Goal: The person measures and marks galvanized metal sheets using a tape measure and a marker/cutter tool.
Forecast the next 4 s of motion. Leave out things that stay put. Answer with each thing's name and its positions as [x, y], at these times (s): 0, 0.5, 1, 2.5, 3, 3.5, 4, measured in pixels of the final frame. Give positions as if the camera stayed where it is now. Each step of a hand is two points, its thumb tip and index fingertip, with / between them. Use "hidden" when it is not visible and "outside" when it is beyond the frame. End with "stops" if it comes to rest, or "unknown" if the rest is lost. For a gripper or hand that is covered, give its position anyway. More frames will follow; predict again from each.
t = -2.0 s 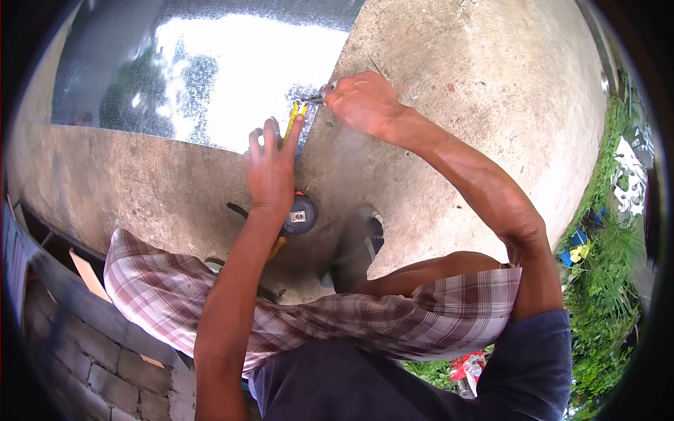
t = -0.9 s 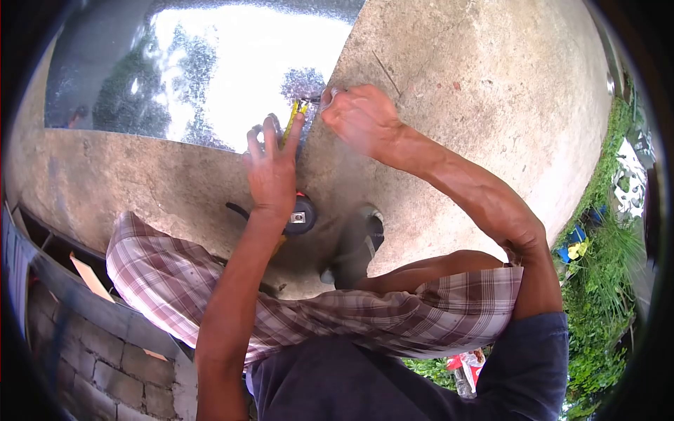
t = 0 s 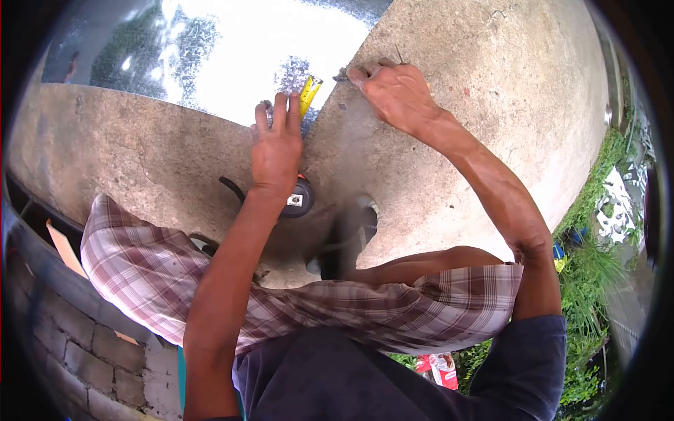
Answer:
black and red tape measure: [298, 197] [300, 194] [292, 190] [290, 189] [314, 162] [289, 284] hidden
orange-handled utility cutter: [345, 76] [343, 76] [360, 38] [350, 182] [382, 131] [340, 214] hidden
left hand: [286, 130]/[289, 98] [276, 138]/[283, 106] [269, 136]/[269, 110] [283, 147]/[276, 145] [292, 117]/[285, 118] [262, 219]/[265, 217] unknown
right hand: [370, 87]/[362, 76] [369, 81]/[356, 70] [341, 73]/[335, 68] [305, 209]/[296, 166] [336, 184]/[312, 133] [303, 275]/[269, 243] unknown

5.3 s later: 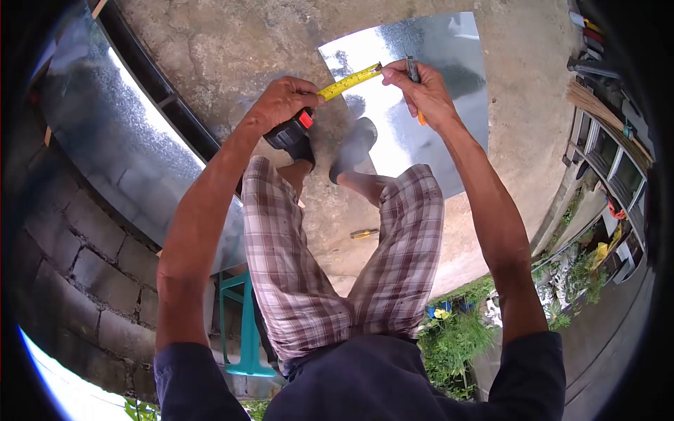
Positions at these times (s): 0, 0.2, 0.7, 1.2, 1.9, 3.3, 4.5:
black and red tape measure: [288, 129] [289, 90] [291, 73] [287, 74] [287, 74] [299, 82] [300, 81]
orange-handled utility cutter: [416, 88] [389, 61] [366, 50] [359, 40] [370, 39] [370, 40] [383, 46]
left hand: [323, 102]/[322, 101] [316, 71]/[315, 73] [315, 57]/[313, 59] [310, 54]/[305, 59] [306, 57]/[304, 58] [319, 58]/[303, 61] [319, 57]/[303, 62]
right hand: [386, 73]/[386, 72] [363, 51]/[364, 49] [347, 42]/[351, 43] [344, 43]/[348, 44] [356, 38]/[359, 39] [356, 38]/[360, 39] [385, 51]/[384, 48]

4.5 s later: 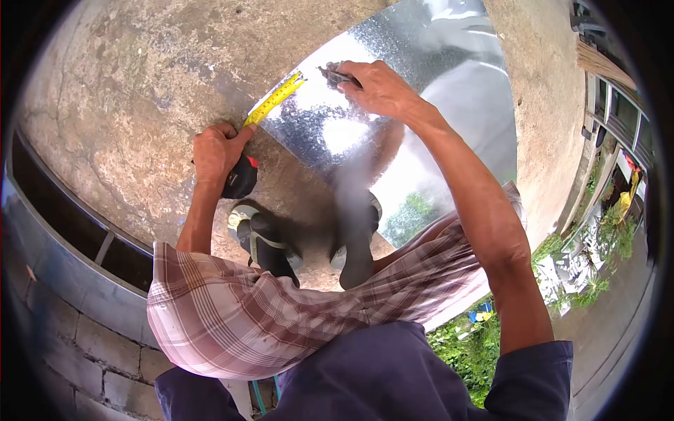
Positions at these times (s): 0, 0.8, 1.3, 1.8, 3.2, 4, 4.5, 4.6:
black and red tape measure: [240, 177] [241, 178] [242, 179] [244, 181] [192, 163] stops
orange-handled utility cutter: [341, 77] [322, 76] [318, 78] [318, 80] [340, 85] [332, 82] stops
left hand: [253, 129]/[234, 145] [253, 129]/[235, 144] [253, 128]/[236, 143] [254, 128]/[236, 143] [195, 111]/[196, 124] stops
right hand: [347, 84]/[344, 79] [336, 99]/[335, 100] [326, 105]/[322, 107] [330, 107]/[328, 109] [356, 99]/[351, 88] [350, 95]/[339, 79] [351, 95]/[339, 81] [355, 96]/[342, 83]

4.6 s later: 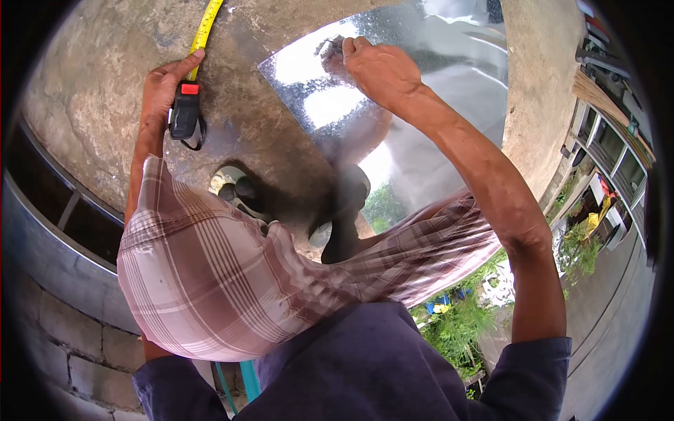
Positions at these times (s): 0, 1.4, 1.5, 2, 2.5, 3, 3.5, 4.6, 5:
black and red tape measure: [184, 111] [195, 105] [200, 111] [216, 107] [246, 124] [233, 119] [173, 102] outside outside
orange-handled utility cutter: [345, 47] [470, 107] [471, 108] [448, 106] [417, 135] [410, 129] [419, 171] outside outside
left hand: [202, 52]/[197, 69] [147, 39]/[186, 53] [152, 42]/[188, 57] [180, 34]/[209, 54] [237, 39]/[259, 64] [222, 46]/[243, 64] [165, 4]/[194, 18] outside outside
right hand: [370, 66]/[358, 53] [473, 60]/[435, 73] [471, 65]/[436, 76] [438, 81]/[423, 88] [384, 108]/[378, 125] [373, 104]/[374, 115] [381, 101]/[354, 140] outside outside

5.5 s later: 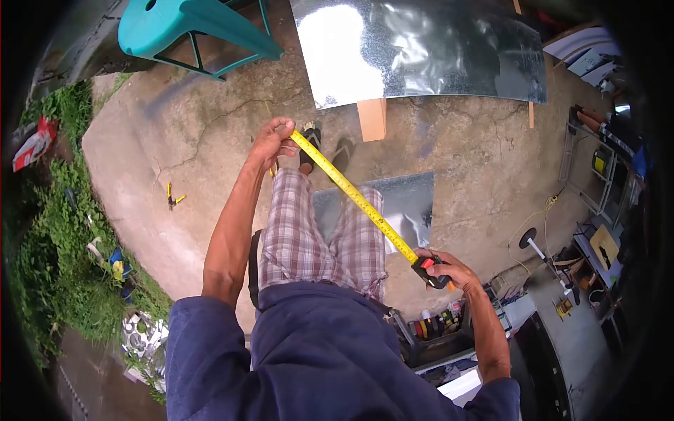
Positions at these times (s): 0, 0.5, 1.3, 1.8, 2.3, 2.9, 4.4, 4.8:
black and red tape measure: [432, 272] [394, 181] [329, 82] [315, 80] [314, 80] [304, 79] [298, 80] [298, 80]
orange-handled utility cutter: [451, 285] [416, 195] hidden hidden hidden hidden hidden hidden
left hand: [292, 123]/[294, 124] [286, 117]/[289, 117] [314, 98]/[315, 97] stops
right hand: [430, 274]/[416, 255] [376, 179]/[388, 171] [310, 93]/[323, 77] [290, 90]/[307, 79] [303, 90]/[302, 83] [289, 81]/[311, 73] [291, 80]/[312, 80] [292, 79]/[314, 79]

